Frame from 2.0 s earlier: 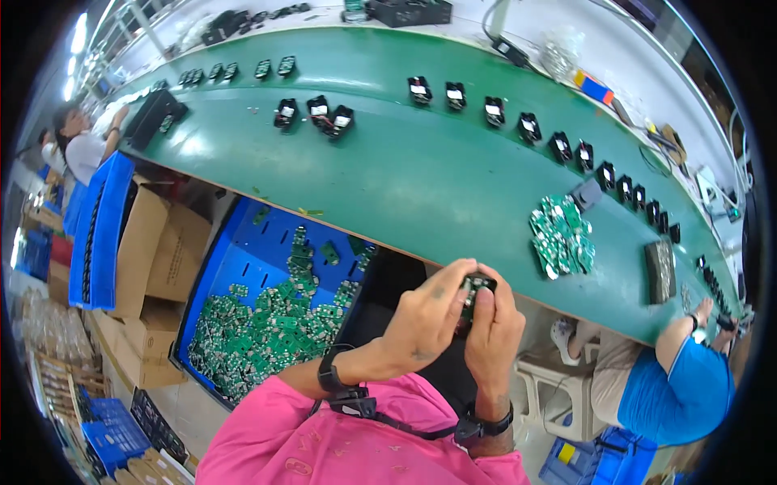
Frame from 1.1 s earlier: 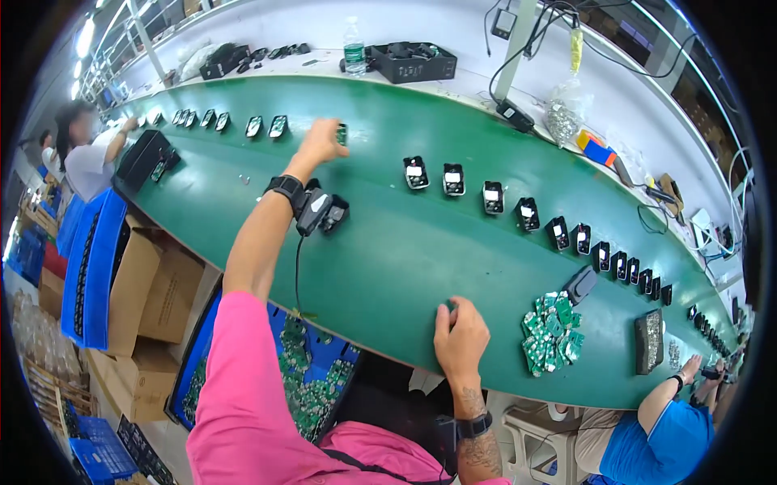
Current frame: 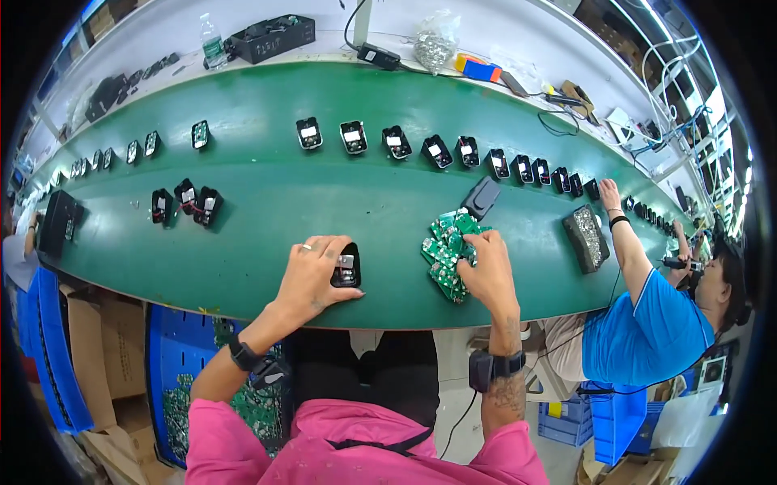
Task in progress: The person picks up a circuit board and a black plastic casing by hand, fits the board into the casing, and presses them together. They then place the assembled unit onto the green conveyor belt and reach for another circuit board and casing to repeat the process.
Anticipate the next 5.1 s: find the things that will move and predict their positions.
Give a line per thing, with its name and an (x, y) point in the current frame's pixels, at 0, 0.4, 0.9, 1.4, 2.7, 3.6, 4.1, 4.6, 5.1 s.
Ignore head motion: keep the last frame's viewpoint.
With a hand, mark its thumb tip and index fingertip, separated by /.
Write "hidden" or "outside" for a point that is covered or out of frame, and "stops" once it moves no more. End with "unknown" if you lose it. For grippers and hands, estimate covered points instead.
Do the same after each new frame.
black plastic casing: (346, 266) (347, 271) (347, 271) (347, 271) (347, 271) (358, 275) (364, 303) (363, 318) (374, 330)
green circuit board: (469, 246) (478, 242) (383, 329) (360, 260) (360, 260) (361, 277) (364, 312) (363, 323) (371, 333)
left hand: (354, 298)/(343, 242) (345, 309)/(328, 281) (353, 301)/(377, 314) (311, 286)/(326, 281) (322, 280)/(325, 272) (355, 286)/(354, 250) (364, 319)/(356, 271) (362, 330)/(355, 286) (375, 342)/(359, 295)
right hand: (467, 263)/(471, 239) (471, 254)/(482, 240) (413, 314)/(406, 316) (377, 256)/(379, 267) (375, 251)/(379, 262) (376, 274)/(381, 275) (374, 305)/(379, 298) (373, 321)/(378, 314) (384, 331)/(383, 327)

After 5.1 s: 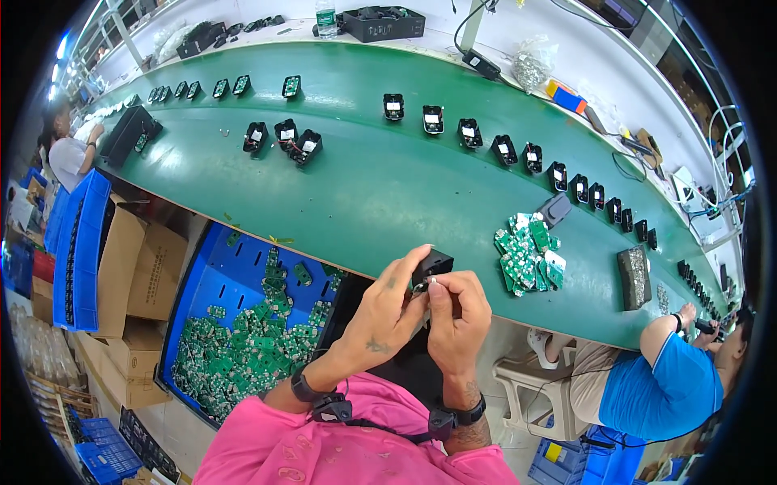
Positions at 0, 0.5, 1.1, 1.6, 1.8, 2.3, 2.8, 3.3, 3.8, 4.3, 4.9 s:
black plastic casing: (432, 267) (421, 263) (431, 280) (413, 265) (392, 265) (403, 277) (430, 299) (437, 307) (436, 302) (440, 303) (428, 284)
green circuit board: (422, 285) (421, 285) (408, 286) (399, 287) (388, 285) (417, 306) (449, 324) (439, 323) (436, 305) (440, 305) (428, 284)
left hand: (424, 296)/(421, 246) (412, 297)/(402, 243) (419, 297)/(429, 244) (414, 281)/(416, 235) (389, 288)/(385, 240) (395, 276)/(399, 248) (425, 318)/(429, 259) (417, 318)/(435, 264) (419, 304)/(426, 267) (426, 302)/(427, 265) (414, 267)/(433, 258)
right hand: (435, 284)/(435, 281) (434, 297)/(438, 298) (444, 299)/(442, 289) (438, 278)/(437, 278) (434, 286)/(433, 278) (434, 309)/(443, 301) (472, 306)/(464, 322) (450, 308)/(449, 312) (446, 297)/(455, 286) (449, 290)/(446, 273) (447, 263)/(433, 276)

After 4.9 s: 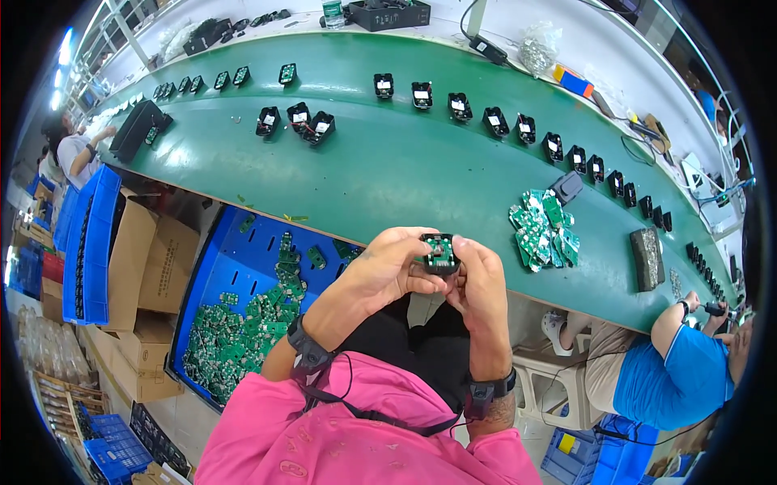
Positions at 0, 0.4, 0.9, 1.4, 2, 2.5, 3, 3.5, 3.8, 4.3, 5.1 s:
black plastic casing: (439, 253) (417, 206) (336, 78) (341, 80) (326, 74) stops
black plastic casing: (384, 86) (384, 86) (384, 86) (384, 86) (386, 89) (460, 197) (472, 214) (472, 214) (472, 214) (479, 214) (477, 206)
green circuit board: (439, 252) (417, 205) (336, 76) (341, 78) (326, 73) stops
green circuit board: hidden hidden hidden hidden hidden (573, 267) (507, 245) (474, 240) (471, 234) (471, 225) (477, 232)
left hand: (426, 242)/(444, 234) (426, 241)/(429, 187) (341, 97)/(329, 80) (337, 97)/(331, 80) (376, 111)/(379, 78) (438, 224)/(444, 178) (458, 248)/(451, 204) (452, 246)/(449, 217) (454, 248)/(453, 203) (471, 229)/(473, 204) (469, 243)/(458, 193)
right hand: (458, 238)/(444, 251) (432, 222)/(442, 202) (436, 219)/(447, 209) (439, 218)/(448, 213) (435, 213)/(443, 208) (578, 279)/(584, 263) (527, 246)/(521, 243) (490, 236)/(486, 236) (487, 231)/(485, 230) (486, 222)/(493, 213) (493, 244)/(493, 245)

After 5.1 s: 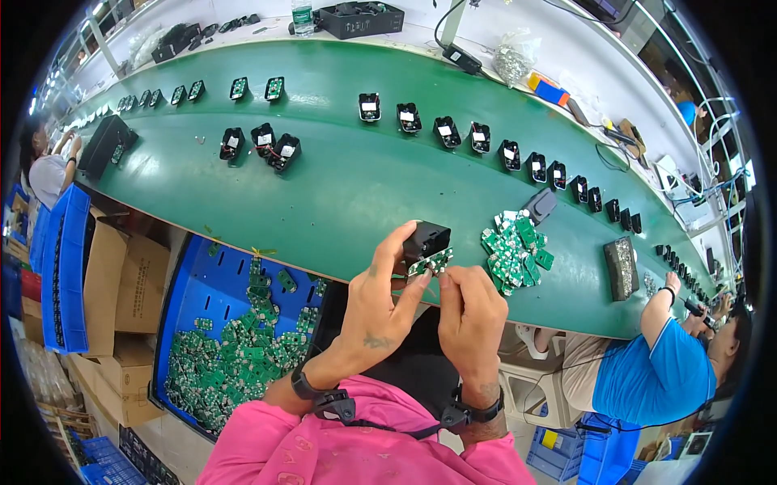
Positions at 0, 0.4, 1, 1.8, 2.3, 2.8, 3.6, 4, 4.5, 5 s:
black plastic casing: (426, 242) (432, 255) (432, 263) (419, 256) (407, 277) (423, 289) (446, 306) (444, 311) (449, 312) (450, 311)
green circuit board: (430, 263) (427, 279) (424, 289) (420, 276) (418, 306) (443, 319) (451, 317) (446, 321) (451, 319) (451, 314)
left hand: (422, 275)/(408, 222) (423, 291)/(418, 233) (417, 295)/(423, 240) (411, 287)/(412, 235) (388, 268)/(400, 251) (408, 300)/(413, 259) (424, 311)/(440, 267) (426, 314)/(440, 276) (432, 314)/(443, 274) (432, 311)/(440, 271)
right hand: (448, 275)/(449, 275) (445, 286)/(445, 284) (442, 293)/(442, 292) (437, 284)/(438, 282) (417, 308)/(427, 303) (442, 299)/(432, 311) (453, 311)/(455, 314) (446, 308)/(448, 315) (452, 308)/(451, 314) (451, 302)/(455, 280)

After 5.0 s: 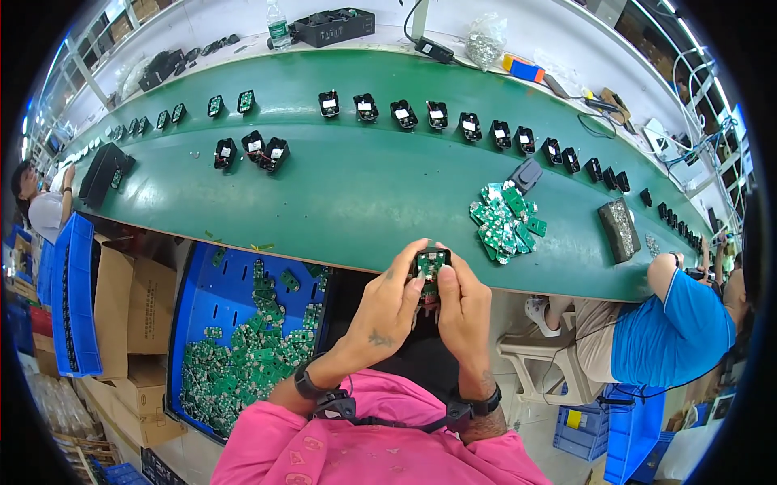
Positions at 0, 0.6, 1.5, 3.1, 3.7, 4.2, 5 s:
black plastic casing: (430, 269) (428, 265) (425, 237) (285, 90) stops
black plastic casing: (328, 103) (328, 103) (328, 103) (317, 105) (418, 213) stops
green circuit board: (430, 270) (427, 265) (425, 237) (285, 89) stops
green circuit board: hidden hidden hidden hidden (491, 221) (431, 217) (422, 221)
left hand: (419, 279)/(422, 240) (418, 267)/(417, 235) (428, 277)/(429, 220) (325, 121)/(321, 93) (418, 255)/(399, 193) (406, 252)/(394, 214) (410, 230)/(398, 203)
right hand: (437, 269)/(439, 249) (441, 263)/(438, 250) (434, 256)/(433, 228) (444, 231)/(449, 225) (503, 220)/(507, 224) (452, 213)/(452, 218) (439, 221)/(441, 225)

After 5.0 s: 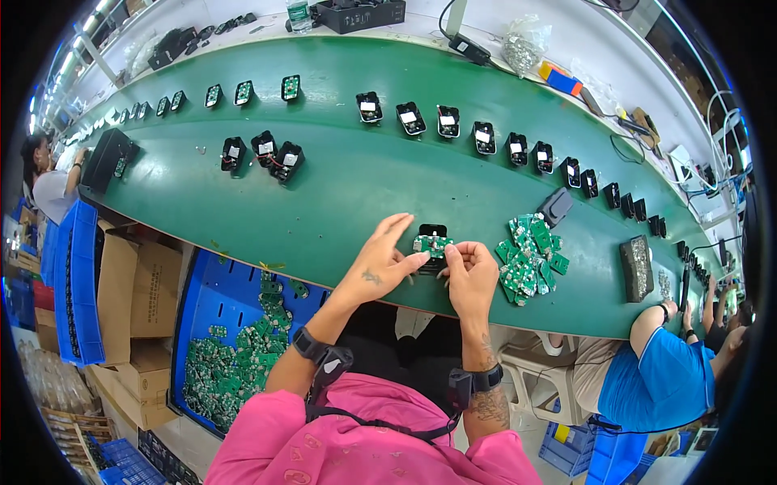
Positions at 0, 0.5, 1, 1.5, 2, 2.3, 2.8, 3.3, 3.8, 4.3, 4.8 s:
black plastic casing: (431, 246) (437, 251) (442, 258) (454, 261) (469, 270) (474, 271) (489, 275) (490, 283) (486, 281) (466, 275) (444, 293)
green circuit board: (432, 246) (432, 253) (438, 262) (451, 278) (461, 286) (467, 290) (480, 292) (479, 295) (478, 298) (465, 288) (445, 299)
left hand: (419, 256)/(408, 222) (428, 263)/(433, 229) (432, 277)/(428, 231) (440, 293)/(438, 233) (440, 298)/(467, 256) (448, 306)/(470, 253) (464, 305)/(475, 247) (458, 311)/(484, 261) (462, 308)/(482, 261) (449, 302)/(459, 256) (427, 284)/(436, 255)
right hand: (450, 246)/(452, 250) (451, 254)/(455, 245) (449, 274)/(449, 270) (462, 290)/(464, 288) (467, 299)/(469, 292) (471, 302)/(473, 298) (483, 305)/(484, 301) (485, 308)/(488, 306) (484, 307)/(484, 304) (462, 300)/(465, 296) (461, 303)/(464, 302)

